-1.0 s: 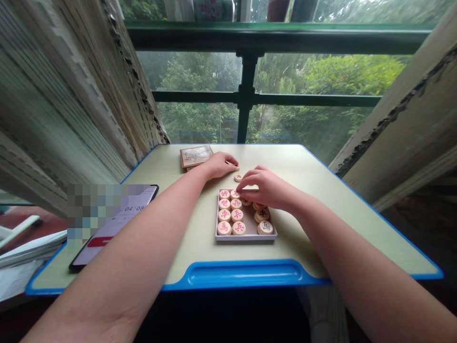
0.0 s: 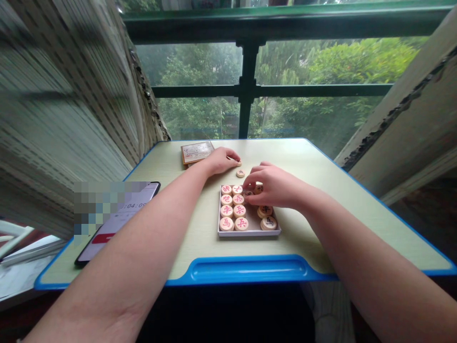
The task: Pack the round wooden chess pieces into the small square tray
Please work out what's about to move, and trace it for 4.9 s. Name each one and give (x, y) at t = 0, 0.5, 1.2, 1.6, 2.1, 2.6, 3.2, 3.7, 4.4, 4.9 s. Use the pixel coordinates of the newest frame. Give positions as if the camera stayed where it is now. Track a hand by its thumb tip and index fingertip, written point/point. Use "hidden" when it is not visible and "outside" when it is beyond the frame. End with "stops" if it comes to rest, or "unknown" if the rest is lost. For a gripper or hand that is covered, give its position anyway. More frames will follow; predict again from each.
round wooden chess piece, dark character: hidden hidden (238, 164) (238, 164) (239, 159) (256, 163) (251, 184) (249, 187) stops
left hand: (241, 165)/(240, 162) (240, 164)/(240, 162) (243, 166)/(240, 162) (242, 166)/(240, 162) (245, 163)/(243, 155) (259, 171)/(255, 159) (253, 187)/(253, 179) (247, 184)/(250, 180) (237, 181)/(243, 182) (236, 179)/(245, 183)
right hand: (247, 197)/(244, 193) (250, 190)/(238, 190) (251, 196)/(245, 194) (251, 194)/(244, 195) (261, 169)/(252, 155) (257, 169)/(251, 163) (257, 182)/(252, 182) (252, 189)/(250, 185) stops

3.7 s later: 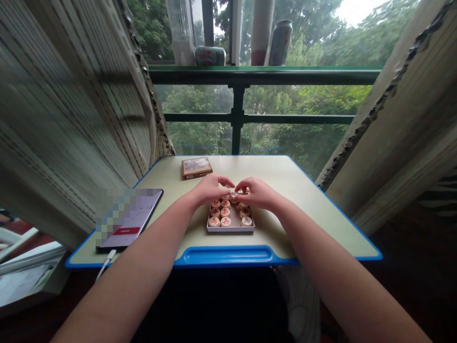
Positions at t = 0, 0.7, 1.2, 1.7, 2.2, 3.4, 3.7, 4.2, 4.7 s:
round wooden chess piece, dark character: hidden hidden hidden hidden (252, 183) (250, 180) (250, 180) (250, 180) (237, 181)
left hand: (231, 191)/(235, 189) (224, 189)/(230, 191) (224, 188)/(231, 192) (223, 185)/(231, 189) (222, 181)/(229, 183) (223, 179)/(233, 186) (223, 179)/(233, 186) (230, 174)/(231, 177) (237, 179)/(236, 179)
right hand: (236, 196)/(235, 193) (236, 198)/(234, 195) (236, 198)/(234, 195) (237, 189)/(238, 190) (261, 180)/(257, 180) (257, 185)/(251, 181) (254, 186)/(251, 183) (249, 180)/(250, 177) (236, 183)/(241, 182)

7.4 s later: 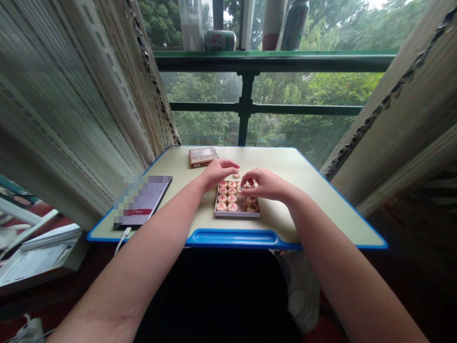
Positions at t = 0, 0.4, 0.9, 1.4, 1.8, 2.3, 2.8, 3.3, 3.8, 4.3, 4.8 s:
right hand: (243, 192)/(241, 188) (243, 195)/(241, 191) (244, 195)/(241, 191) (244, 197)/(242, 195) (242, 197)/(239, 194) (242, 198)/(241, 199) (245, 195)/(239, 196) (242, 194)/(241, 193) (245, 194)/(238, 194) (243, 194)/(239, 194) (258, 172)/(256, 171)

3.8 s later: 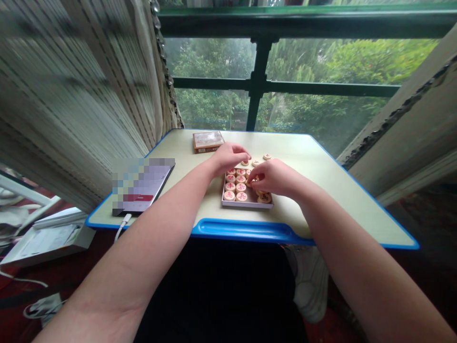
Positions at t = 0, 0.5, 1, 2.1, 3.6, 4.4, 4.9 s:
round wooden chess piece, dark character: hidden hidden (272, 171) (258, 159) (254, 178) (251, 181) (251, 182)
left hand: (249, 158)/(251, 160) (246, 158)/(251, 159) (245, 159)/(250, 160) (261, 156)/(256, 160) (243, 156)/(251, 156) stops
right hand: (256, 183)/(248, 183) (254, 183)/(249, 183) (271, 159)/(268, 158) (260, 165)/(257, 157) (251, 183)/(253, 176) (253, 184)/(249, 179) (253, 184)/(249, 180)

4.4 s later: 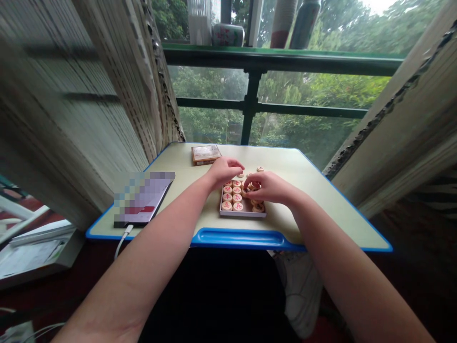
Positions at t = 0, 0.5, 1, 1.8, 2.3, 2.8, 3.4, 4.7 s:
round wooden chess piece, dark character: hidden hidden hidden (260, 179) (250, 171) (251, 171) (246, 172) (247, 191)
left hand: (239, 171)/(245, 170) (239, 172)/(245, 171) (243, 172)/(248, 176) (242, 158)/(243, 171) (251, 165)/(247, 166) (253, 172)/(250, 171) (245, 173)/(244, 176) (239, 169)/(238, 172)
right hand: (248, 194)/(244, 190) (248, 194)/(244, 191) (258, 172)/(253, 172) (262, 180)/(257, 175) (251, 174)/(252, 170) (248, 178)/(249, 166) (247, 179)/(249, 171) (252, 191)/(246, 186)

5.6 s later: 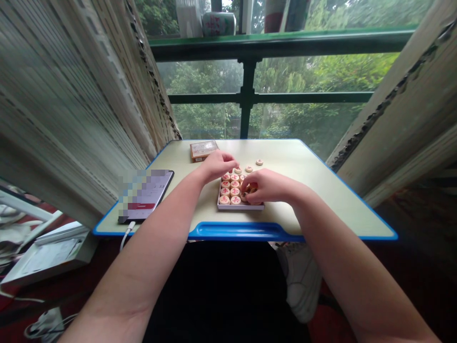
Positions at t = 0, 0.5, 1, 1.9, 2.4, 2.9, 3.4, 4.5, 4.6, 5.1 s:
round wooden chess piece, dark character: (249, 169) (249, 169) (249, 169) (249, 169) (249, 169) (256, 170) (256, 170) (260, 164) (261, 164) (251, 161)
left hand: (239, 165)/(238, 170) (239, 166)/(239, 170) (235, 166)/(233, 170) (227, 177)/(227, 176) (226, 176)/(228, 175) (237, 165)/(239, 168) (236, 162)/(235, 170) (237, 165)/(236, 167) (237, 165)/(235, 167) (250, 163)/(248, 151)
right hand: (250, 197)/(244, 197) (247, 197)/(251, 203) (247, 196)/(255, 202) (249, 187)/(250, 193) (258, 166)/(252, 161) (254, 170)/(253, 169) (254, 170)/(255, 167) (262, 168)/(262, 165) (262, 167)/(263, 166) (253, 165)/(251, 160)

